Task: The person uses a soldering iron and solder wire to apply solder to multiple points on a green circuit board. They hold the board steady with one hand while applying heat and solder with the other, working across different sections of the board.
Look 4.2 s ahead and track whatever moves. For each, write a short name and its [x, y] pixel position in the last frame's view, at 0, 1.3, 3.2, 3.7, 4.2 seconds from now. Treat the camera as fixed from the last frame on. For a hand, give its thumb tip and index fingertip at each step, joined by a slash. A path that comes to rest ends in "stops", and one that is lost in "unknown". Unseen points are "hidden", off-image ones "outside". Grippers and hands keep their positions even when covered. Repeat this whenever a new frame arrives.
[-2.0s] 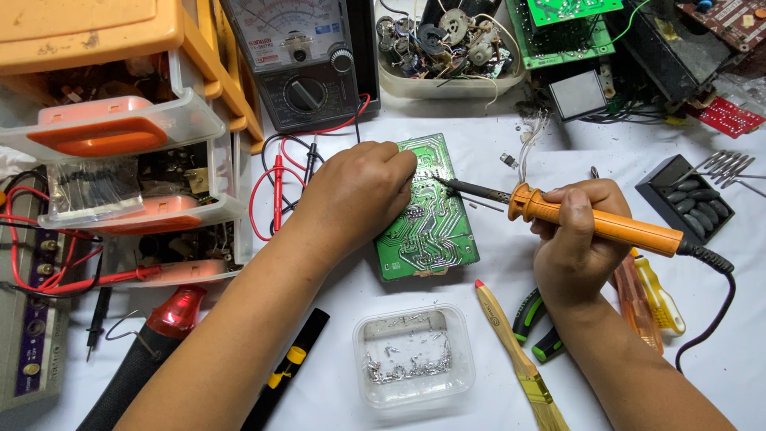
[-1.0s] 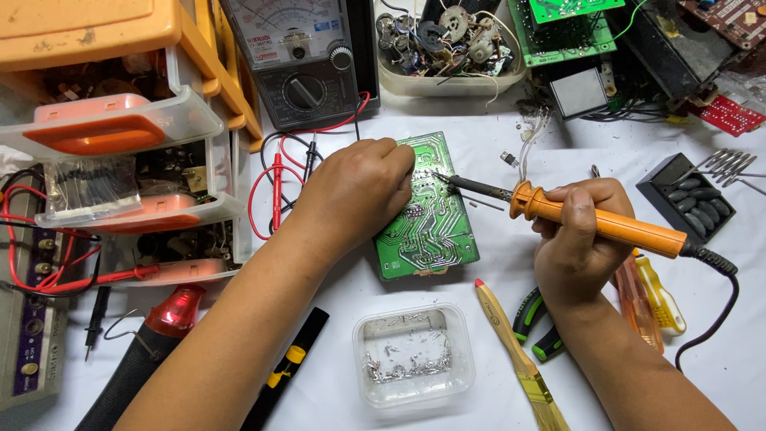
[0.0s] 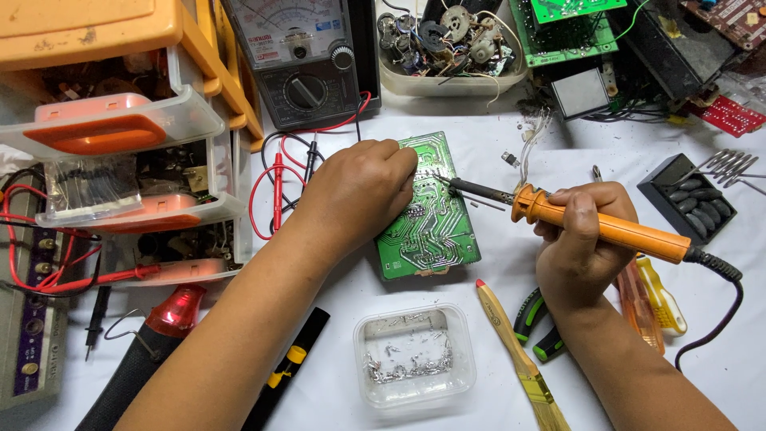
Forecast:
orange soldering iron: [565, 217] [563, 215] hidden hidden outside
thin solder wire: hidden hidden hidden [340, 191] [372, 235]
left hand: [406, 176]/[394, 178] [401, 177]/[393, 180] [401, 167]/[394, 163] [320, 208]/[342, 197] [337, 240]/[353, 232]

